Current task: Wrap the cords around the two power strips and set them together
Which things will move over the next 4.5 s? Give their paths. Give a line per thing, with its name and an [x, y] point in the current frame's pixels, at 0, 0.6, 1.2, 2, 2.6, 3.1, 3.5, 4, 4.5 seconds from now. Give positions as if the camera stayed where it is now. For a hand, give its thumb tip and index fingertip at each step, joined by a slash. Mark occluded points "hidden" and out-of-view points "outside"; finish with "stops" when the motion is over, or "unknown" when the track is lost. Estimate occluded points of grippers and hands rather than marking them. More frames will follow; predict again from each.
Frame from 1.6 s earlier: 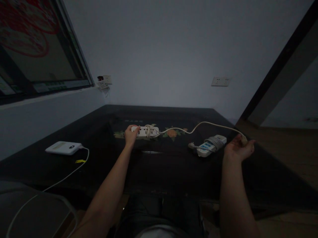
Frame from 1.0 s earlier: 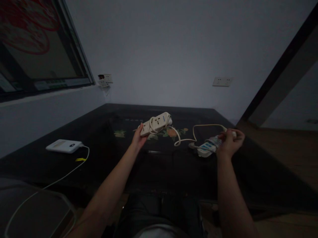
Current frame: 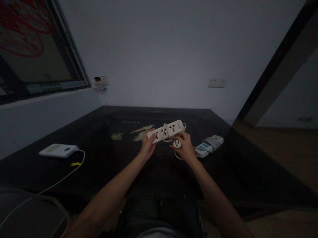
white power strip with cream cord: [165, 132] [160, 135] [145, 126] [138, 125] [153, 139] [157, 152] [155, 173] stops
left hand: [156, 133]/[154, 130] [153, 132]/[151, 128] [139, 127]/[136, 125] [131, 126]/[129, 127] [146, 135]/[145, 134] [150, 157]/[152, 150] [150, 183]/[146, 176] [176, 149]/[176, 147] [170, 140]/[170, 145]
right hand: [174, 145]/[172, 139] [179, 137]/[181, 140] [185, 135]/[185, 141] [198, 133]/[195, 136] [215, 126]/[208, 131] [216, 135]/[210, 138] [210, 132]/[204, 136] [200, 130]/[194, 133] [186, 132]/[183, 133]

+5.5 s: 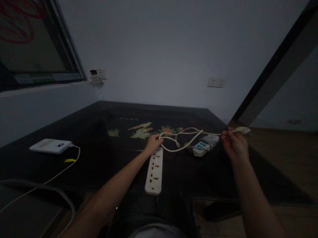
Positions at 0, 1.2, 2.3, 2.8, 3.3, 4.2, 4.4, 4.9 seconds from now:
left hand: [164, 139]/[164, 140] [154, 130]/[154, 131] [155, 131]/[156, 132] [152, 129]/[152, 132] unknown
right hand: [226, 129]/[229, 129] [189, 156]/[183, 154] [160, 175]/[159, 171] [217, 194]/[210, 191] [191, 197]/[191, 204] [187, 207]/[176, 203] [164, 190]/[164, 197] [160, 177]/[160, 178]

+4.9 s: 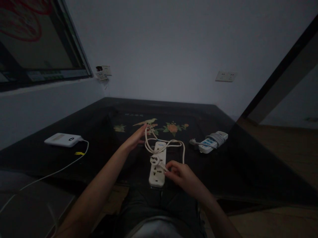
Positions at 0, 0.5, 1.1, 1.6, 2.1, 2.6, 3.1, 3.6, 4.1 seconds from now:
white power strip with cream cord: [158, 164] [158, 163] [159, 163] [160, 167] [160, 167] [159, 168] [157, 167] [157, 166] [147, 147]
left hand: [147, 125]/[151, 127] [145, 159]/[148, 151] [153, 153]/[153, 152] [156, 151]/[159, 145] [153, 152]/[155, 150] [151, 158]/[154, 154] [157, 175]/[157, 156] [166, 192]/[164, 160] [149, 160]/[146, 141]
right hand: [165, 173]/[165, 173] [170, 176]/[171, 176] [164, 174]/[165, 173] [167, 173]/[168, 173] [159, 163]/[158, 156] [176, 163]/[170, 160] [166, 160]/[165, 160] [168, 162]/[164, 162] [190, 166]/[188, 165]

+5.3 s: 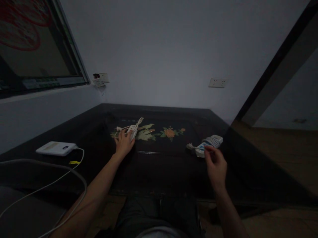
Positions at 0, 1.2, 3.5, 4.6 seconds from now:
power strip with blue sockets and grey cord: [209, 145] [174, 138] [157, 133] [178, 164]
left hand: [134, 139]/[132, 131] [170, 143]/[171, 142] [151, 131]/[153, 130] [161, 153]/[169, 155]
right hand: [206, 152]/[206, 148] [174, 139]/[182, 130] [212, 138]/[212, 137] [172, 144]/[171, 141]

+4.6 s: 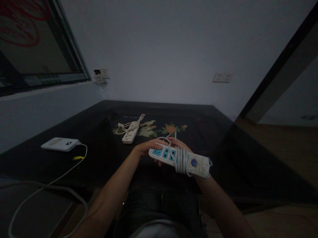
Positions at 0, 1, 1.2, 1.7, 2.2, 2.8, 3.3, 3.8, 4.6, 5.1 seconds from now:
power strip with blue sockets and grey cord: [180, 160] [167, 131] [168, 128] [166, 134] [157, 126] [164, 139] [160, 122] [182, 154] [163, 141] [158, 127]
left hand: [163, 149]/[171, 151] [156, 130]/[161, 128] [154, 129]/[160, 126] [155, 132]/[161, 132] [148, 126]/[152, 126] [157, 136]/[162, 137] [148, 125]/[153, 123] [165, 145]/[174, 146] [149, 135]/[158, 134] [148, 127]/[153, 127]
right hand: [174, 141]/[173, 137] [206, 128]/[207, 126] [199, 130]/[202, 127] [211, 131]/[216, 128] [217, 133]/[221, 130] [219, 133]/[224, 129] [197, 131]/[196, 128] [173, 145]/[171, 140] [203, 128]/[202, 129] [221, 128]/[218, 129]

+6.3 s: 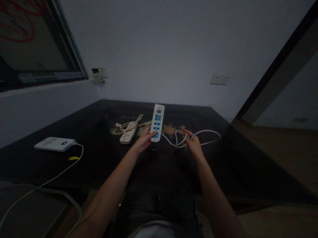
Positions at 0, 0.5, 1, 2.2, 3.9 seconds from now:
power strip with blue sockets and grey cord: [158, 123] [164, 129] [170, 134] [168, 139] [165, 141]
left hand: [158, 132]/[156, 127] [165, 136]/[163, 133] [168, 140]/[167, 139] [163, 140]/[165, 135] [152, 125]/[152, 124]
right hand: [182, 136]/[181, 130] [179, 136]/[176, 130] [179, 136]/[177, 129] [187, 131]/[185, 129] [186, 128]/[183, 120]

